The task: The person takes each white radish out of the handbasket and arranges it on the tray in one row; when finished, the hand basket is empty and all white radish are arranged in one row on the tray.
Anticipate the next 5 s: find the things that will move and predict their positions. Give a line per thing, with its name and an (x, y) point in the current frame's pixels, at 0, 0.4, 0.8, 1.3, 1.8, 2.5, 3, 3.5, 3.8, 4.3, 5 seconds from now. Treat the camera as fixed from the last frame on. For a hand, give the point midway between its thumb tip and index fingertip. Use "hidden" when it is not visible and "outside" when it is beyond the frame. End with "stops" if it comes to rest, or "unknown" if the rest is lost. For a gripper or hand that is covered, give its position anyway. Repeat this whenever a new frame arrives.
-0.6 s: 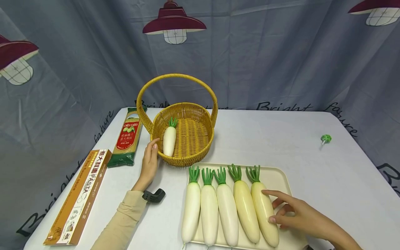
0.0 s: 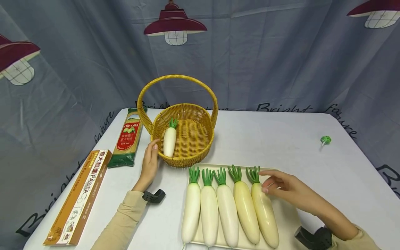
right hand: (266, 182) (246, 162) (212, 139) (193, 126) (180, 129) (178, 137) (173, 142) (174, 142) (174, 139) (174, 137) (177, 136)

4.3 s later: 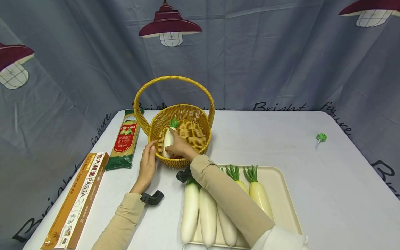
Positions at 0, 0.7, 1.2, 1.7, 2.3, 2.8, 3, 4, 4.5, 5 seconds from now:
white radish with green top: (169, 141) (168, 141) (168, 140) (169, 140) (170, 140) (170, 140) (169, 140) (181, 141) (234, 154) (282, 184)
right hand: (172, 138) (174, 136) (172, 140) (173, 138) (170, 138) (170, 137) (171, 136) (187, 136) (242, 150) (291, 181)

